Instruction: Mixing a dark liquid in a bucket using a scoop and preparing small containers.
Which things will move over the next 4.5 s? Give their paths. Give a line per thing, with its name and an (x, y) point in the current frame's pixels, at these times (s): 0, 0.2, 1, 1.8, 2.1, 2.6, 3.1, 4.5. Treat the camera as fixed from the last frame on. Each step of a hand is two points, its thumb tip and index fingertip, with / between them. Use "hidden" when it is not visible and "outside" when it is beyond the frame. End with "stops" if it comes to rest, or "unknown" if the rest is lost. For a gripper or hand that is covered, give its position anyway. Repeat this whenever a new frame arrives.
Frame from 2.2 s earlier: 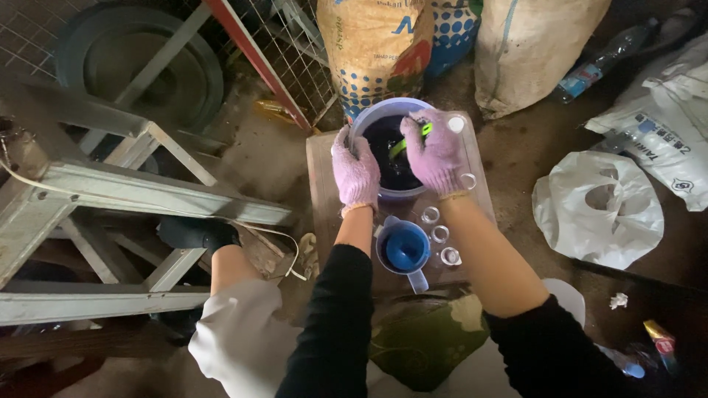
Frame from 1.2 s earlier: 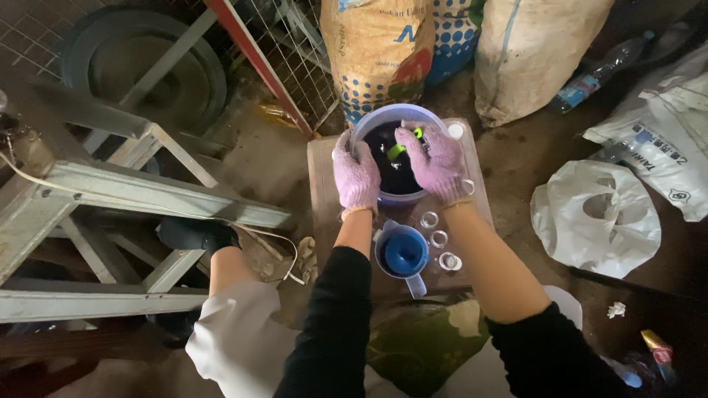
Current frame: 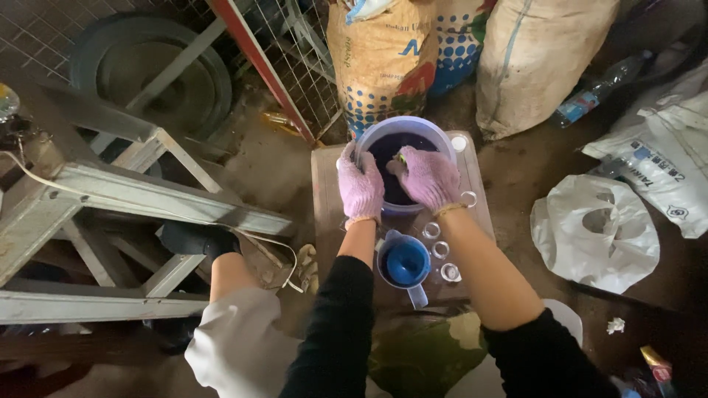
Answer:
right hand: (388, 159)/(403, 160) (392, 158)/(401, 155) (394, 157)/(401, 153) (389, 159)/(394, 156) (385, 170)/(393, 164) (399, 134)/(404, 136) (398, 156)/(409, 157) (408, 132)/(419, 132)

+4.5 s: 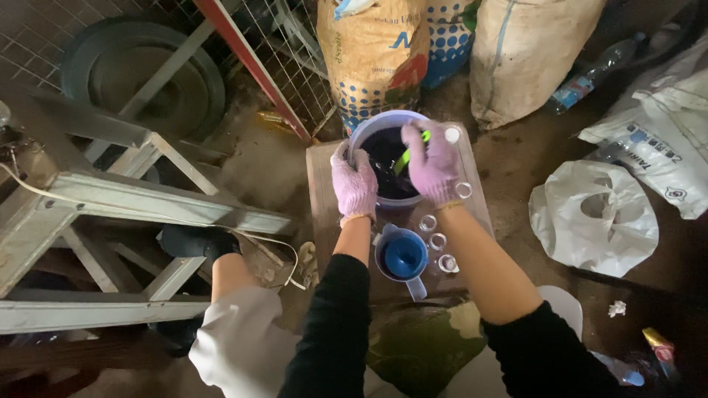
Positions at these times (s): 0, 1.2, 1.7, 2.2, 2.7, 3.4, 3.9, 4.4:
left hand: (356, 152)/(344, 145) (360, 149)/(347, 142) (361, 145)/(348, 140) (363, 148)/(363, 138) (360, 148)/(362, 143) (362, 147)/(355, 140) (360, 149)/(350, 142) (358, 149)/(348, 142)
right hand: (400, 127)/(411, 127) (385, 150)/(394, 146) (388, 150)/(395, 149) (387, 141)/(399, 155) (391, 144)/(404, 153) (381, 156)/(387, 157) (379, 158)/(380, 151) (390, 146)/(398, 150)

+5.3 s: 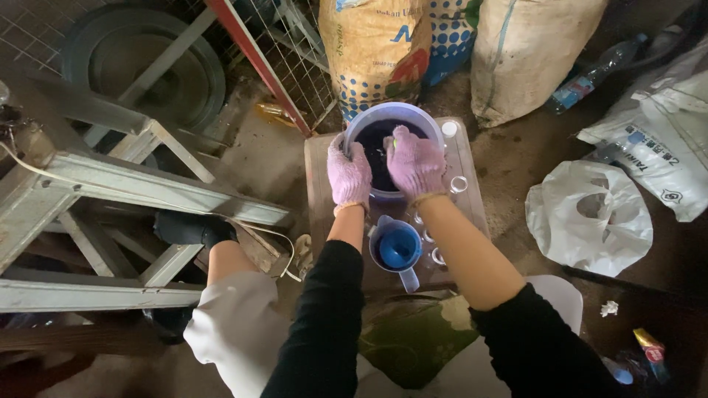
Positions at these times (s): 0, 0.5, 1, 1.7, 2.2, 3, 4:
green plastic ladle: (394, 144) (389, 156) (395, 146) (400, 149) (405, 140) (429, 130) (399, 123)
right hand: (390, 140)/(400, 141) (369, 151)/(376, 147) (383, 139)/(391, 133) (403, 115)/(408, 117) (387, 125)/(396, 123) (477, 80)/(493, 87) (410, 120)/(414, 107)

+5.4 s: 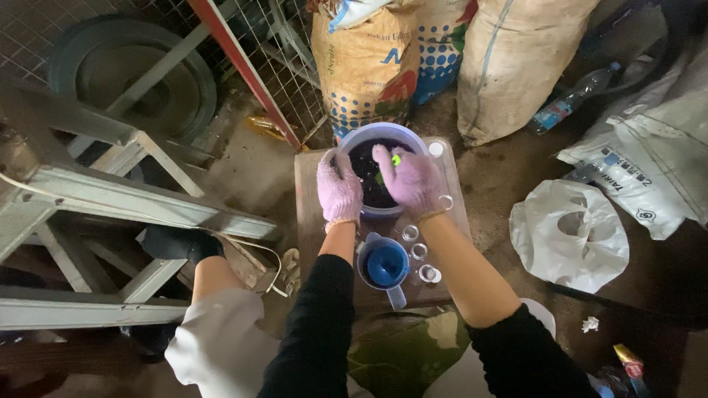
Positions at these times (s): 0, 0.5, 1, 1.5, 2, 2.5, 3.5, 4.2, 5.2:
green plastic ladle: (392, 165) (388, 159) (381, 171) (382, 169) (398, 157) (390, 165) (385, 152) (385, 162) (382, 167)
right hand: (375, 149)/(391, 167) (370, 153)/(390, 156) (366, 172)/(384, 175) (363, 164)/(370, 156) (380, 139)/(381, 158) (378, 142)/(391, 131) (370, 150)/(376, 139) (385, 144)/(384, 145) (384, 143)/(383, 141)

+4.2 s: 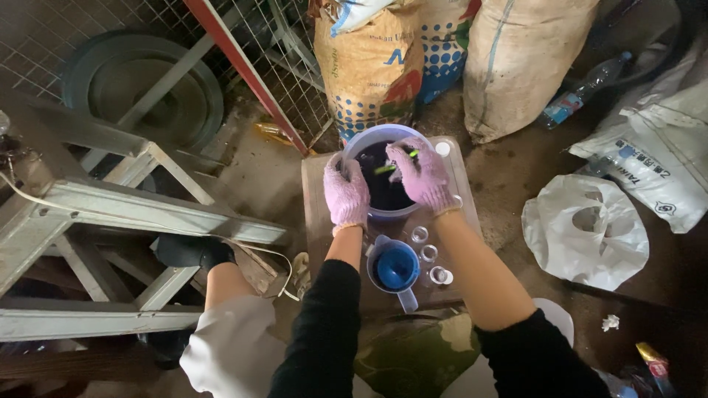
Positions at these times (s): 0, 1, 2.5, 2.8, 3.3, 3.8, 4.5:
green plastic ladle: (392, 166) (389, 171) (399, 172) (406, 157) (402, 161) (398, 164) (407, 169)
right hand: (391, 148)/(390, 149) (389, 147)/(388, 146) (406, 133)/(414, 137) (389, 144)/(397, 146) (379, 149)/(391, 142) (374, 150)/(387, 139) (386, 146)/(391, 155)

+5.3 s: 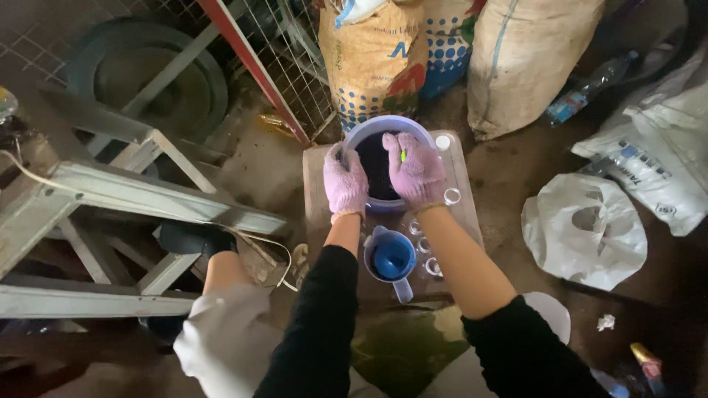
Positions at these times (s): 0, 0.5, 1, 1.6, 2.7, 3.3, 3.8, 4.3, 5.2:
green plastic ladle: (403, 156) (411, 154) (399, 156) (404, 144) (392, 158) (393, 143) (395, 146) (388, 155) (385, 157)
right hand: (384, 135)/(396, 146) (390, 124)/(393, 135) (373, 132)/(389, 134) (382, 131)/(391, 127) (393, 128)/(394, 131) (372, 137)/(380, 130) (373, 136)/(389, 141) (388, 119)/(399, 122) (365, 136)/(374, 129)

